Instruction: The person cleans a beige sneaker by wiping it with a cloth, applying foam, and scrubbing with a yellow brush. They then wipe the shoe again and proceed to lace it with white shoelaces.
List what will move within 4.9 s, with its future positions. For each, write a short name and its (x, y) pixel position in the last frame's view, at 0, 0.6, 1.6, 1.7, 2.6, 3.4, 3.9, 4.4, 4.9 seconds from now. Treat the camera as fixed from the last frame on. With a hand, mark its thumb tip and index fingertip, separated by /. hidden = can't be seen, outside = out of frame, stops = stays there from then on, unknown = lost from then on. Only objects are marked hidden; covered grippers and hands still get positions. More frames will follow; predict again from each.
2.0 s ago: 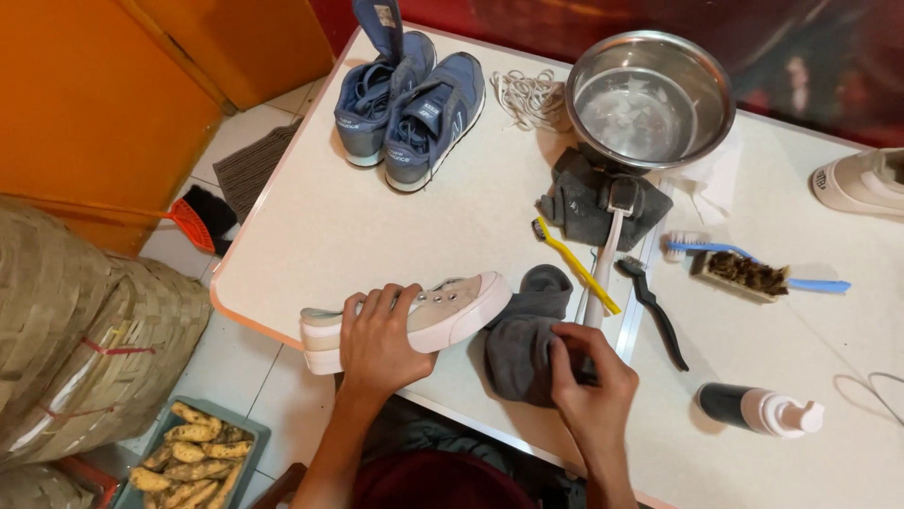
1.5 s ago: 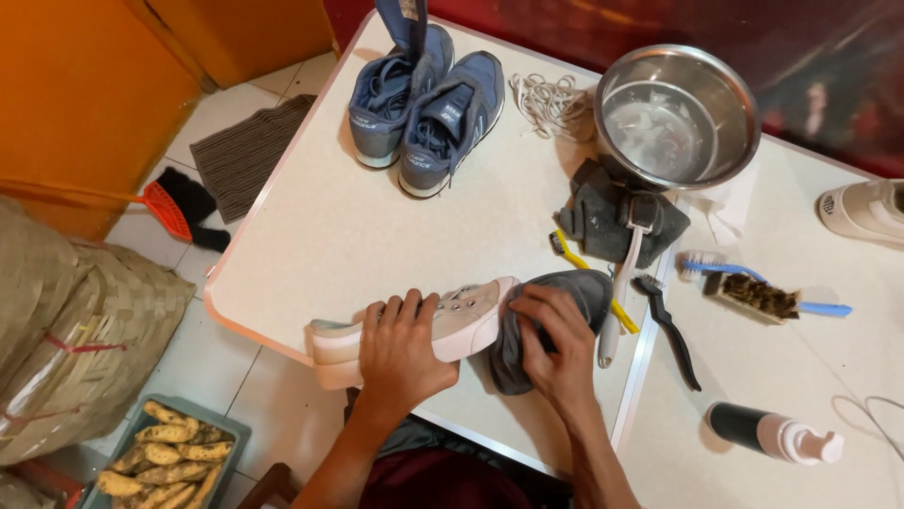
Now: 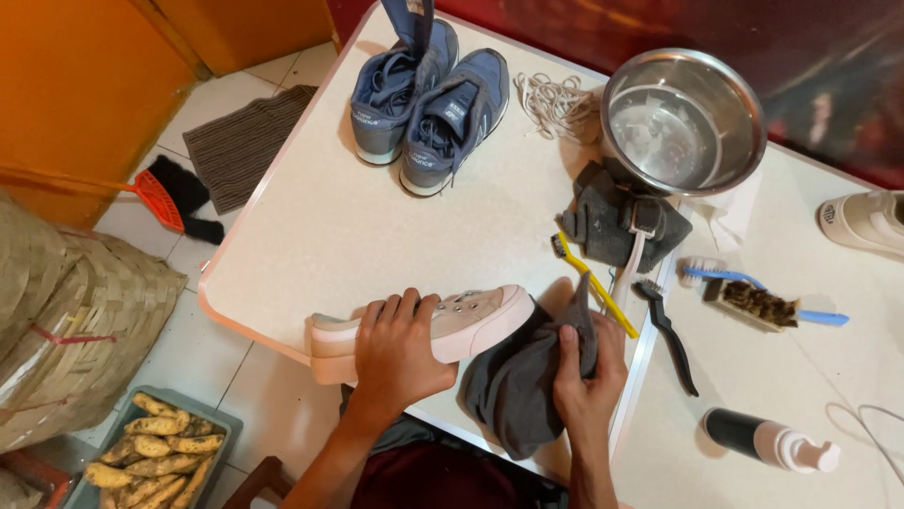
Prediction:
beige sneaker with pale pink sole: (435, 332) (438, 324) (370, 296) (361, 294) (382, 299) (392, 314) stops
dark gray cloth with hanging loop: (528, 375) (533, 396) (527, 360) (489, 307) (571, 352) (598, 400) (604, 428) (620, 378) (722, 364)
left hand: (443, 353)/(435, 306) (447, 357)/(443, 278) (366, 348)/(332, 301) (358, 349)/(318, 302) (390, 332)/(365, 270) (413, 337)/(418, 301) (373, 377)/(399, 342) (448, 292)/(429, 293) outside/(821, 504)
right hand: (569, 328)/(570, 321) (608, 385)/(596, 382) (561, 395)/(562, 357) (522, 344)/(511, 312) (670, 362)/(706, 293) (781, 478)/(896, 394) outside/(825, 488) (870, 393)/(875, 428) (770, 439)/(876, 447)

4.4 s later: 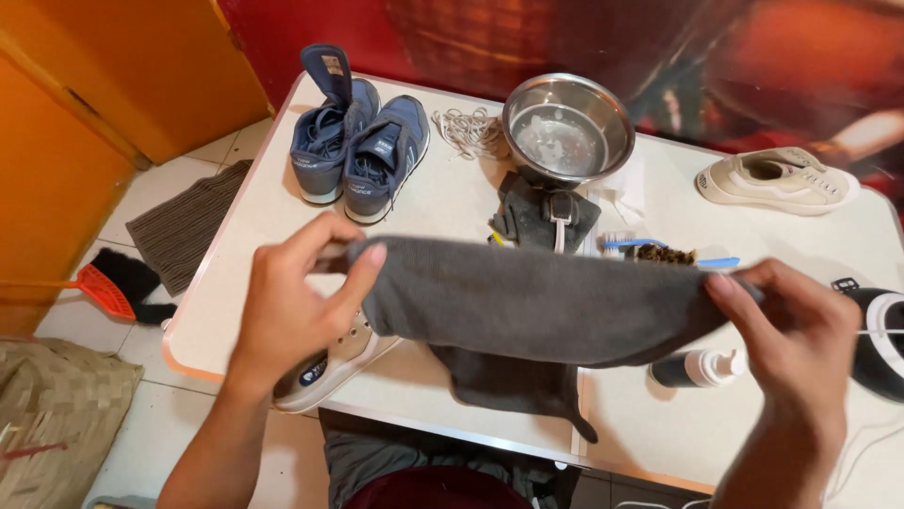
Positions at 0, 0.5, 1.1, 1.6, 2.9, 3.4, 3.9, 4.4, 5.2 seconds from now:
beige sneaker with pale pink sole: (340, 358) (340, 358) (340, 358) (340, 358) (340, 358) (340, 358) (340, 358) (355, 309) (448, 335)
dark gray cloth with hanging loop: (537, 308) (575, 251) (652, 219) (473, 354) (471, 339) (472, 334) (450, 338) (473, 343) (429, 286)
left hand: (380, 254)/(366, 259) (575, 325)/(613, 289) (554, 262)/(542, 215) (457, 350)/(449, 331) (458, 318)/(466, 300) (466, 332)/(474, 297) (415, 346)/(421, 335) (324, 355)/(306, 340) (392, 368)/(393, 357)
right hand: (712, 276)/(724, 301) (618, 295)/(679, 279) (776, 216)/(795, 223) (516, 343)/(524, 313) (476, 347)/(475, 309) (476, 338)/(475, 298) (474, 346)/(460, 307) (430, 380)/(426, 326) (622, 348)/(634, 334)

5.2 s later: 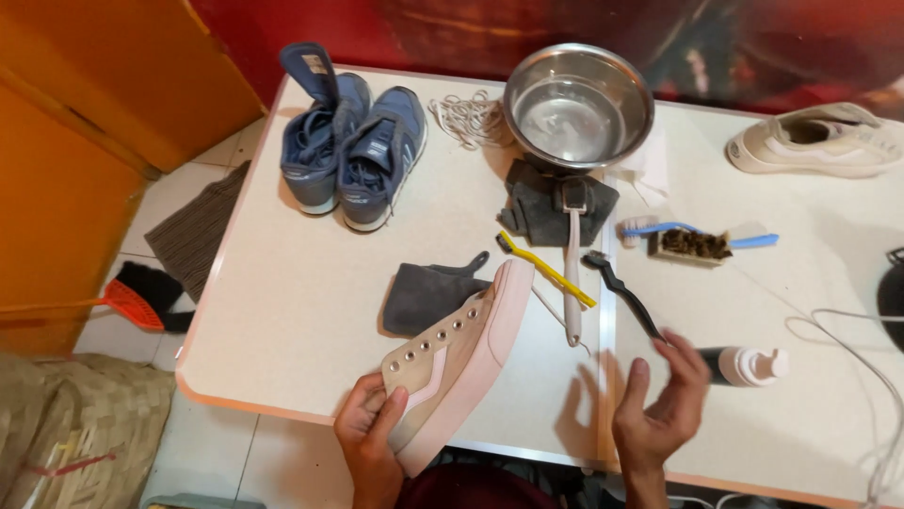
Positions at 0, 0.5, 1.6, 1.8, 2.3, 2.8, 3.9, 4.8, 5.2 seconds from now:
beige sneaker with pale pink sole: (452, 365) (492, 367) (491, 366) (489, 368) (476, 372) (470, 350) (473, 372) stops
black foam bottle with white pump: (734, 366) (724, 383) (566, 375) (587, 373) (740, 348) (744, 354) stops
yellow brush: (545, 270) (545, 270) (545, 270) (545, 270) (545, 270) (545, 270) (622, 379) (597, 377) (643, 341)
left hand: (401, 390)/(401, 377) (445, 385)/(446, 381) (445, 390)/(444, 393) (441, 390)/(440, 395) (453, 420)/(412, 367) (426, 389)/(463, 358) (473, 406)/(489, 339) (467, 408)/(495, 349) (470, 406)/(496, 350)
right hand: (645, 358)/(658, 343) (701, 365)/(782, 364) (539, 381)/(552, 343) (543, 373)/(579, 333) (707, 334)/(809, 346) (588, 275)/(576, 265) (599, 381)/(590, 357) (573, 381)/(563, 374) (615, 345)/(613, 331)

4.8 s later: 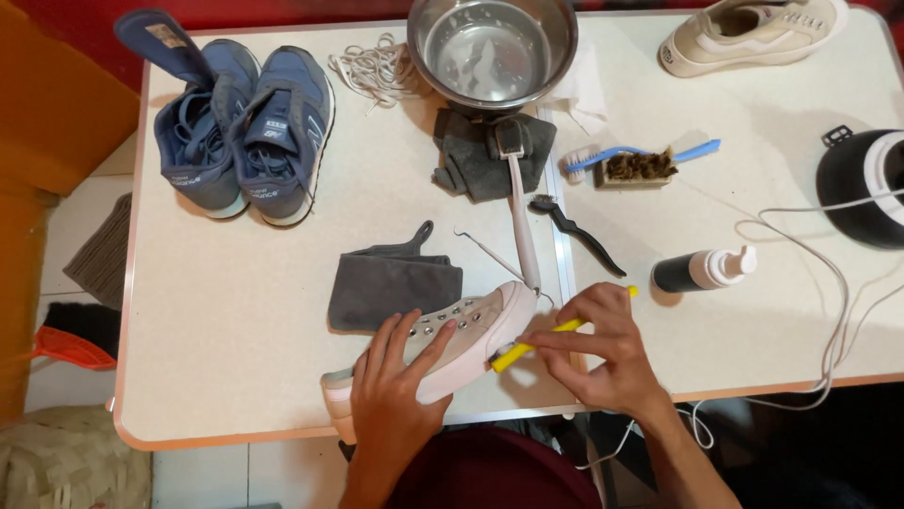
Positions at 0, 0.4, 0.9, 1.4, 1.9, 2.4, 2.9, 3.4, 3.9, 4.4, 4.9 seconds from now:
yellow brush: (562, 329) (603, 280) (583, 284) (559, 314) (594, 285) (576, 280) (566, 297) (580, 267) (584, 255) (559, 283) (531, 310)
right hand: (538, 340)/(526, 337) (575, 292)/(571, 278) (563, 299)/(555, 288) (522, 331)/(523, 322) (573, 270)/(586, 293) (554, 264)/(556, 286) (536, 276)/(556, 305) (552, 250)/(569, 279) (554, 239)/(571, 270) (531, 275)/(541, 304) (494, 302)/(502, 325)

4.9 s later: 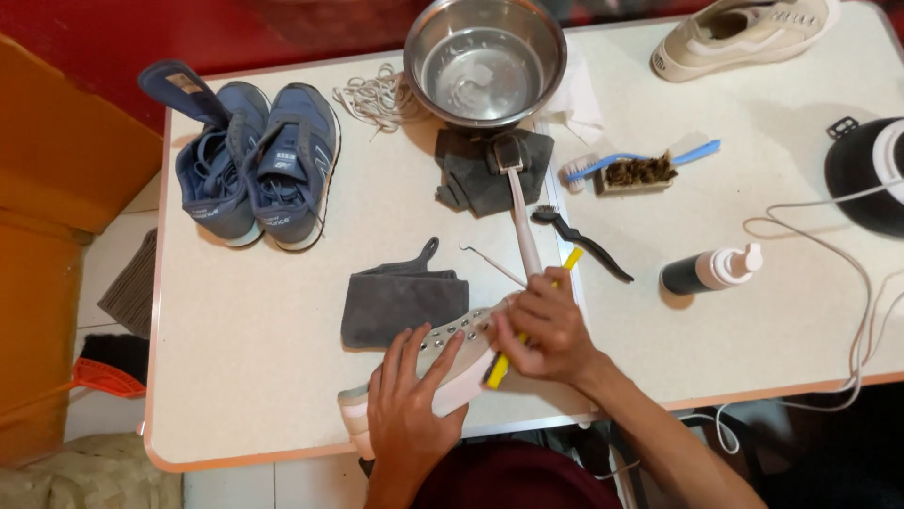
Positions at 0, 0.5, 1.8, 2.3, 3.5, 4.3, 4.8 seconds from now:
yellow brush: (534, 320) (585, 274) (544, 320) (560, 289) (541, 327) (570, 299) (585, 277)
right hand: (496, 314)/(506, 335) (554, 259)/(568, 291) (503, 319)/(520, 342) (533, 286)/(541, 311) (511, 321)/(524, 346) (544, 288)/(550, 320) (560, 261)/(570, 295)

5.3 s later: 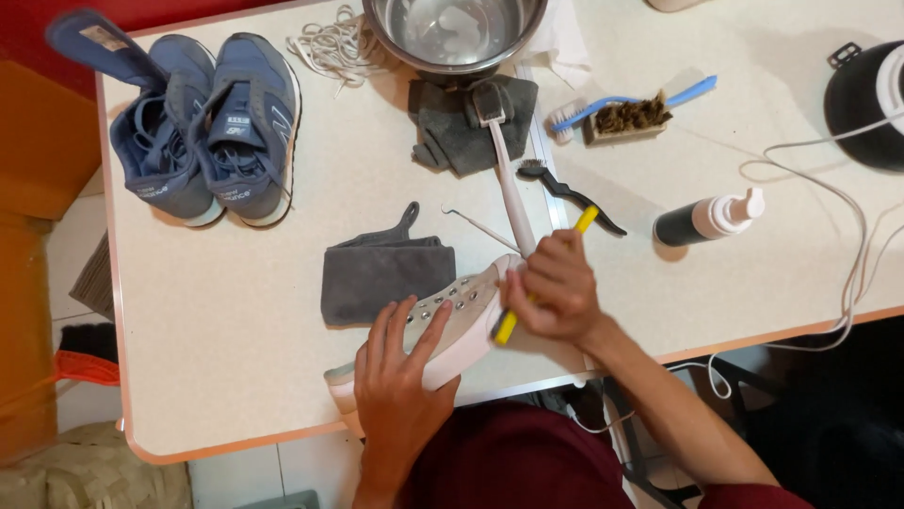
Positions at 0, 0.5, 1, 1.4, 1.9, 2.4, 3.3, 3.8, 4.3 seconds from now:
yellow brush: (545, 276) (545, 276) (572, 249) (550, 260) (540, 284) (545, 265) (544, 274) (540, 272) (581, 239)
right hand: (514, 272)/(524, 300) (510, 271)/(520, 301) (543, 236)/(557, 268) (517, 258)/(530, 285) (499, 276)/(521, 306) (505, 263)/(511, 292) (509, 271)/(520, 300) (507, 264)/(514, 296) (547, 223)/(563, 261)

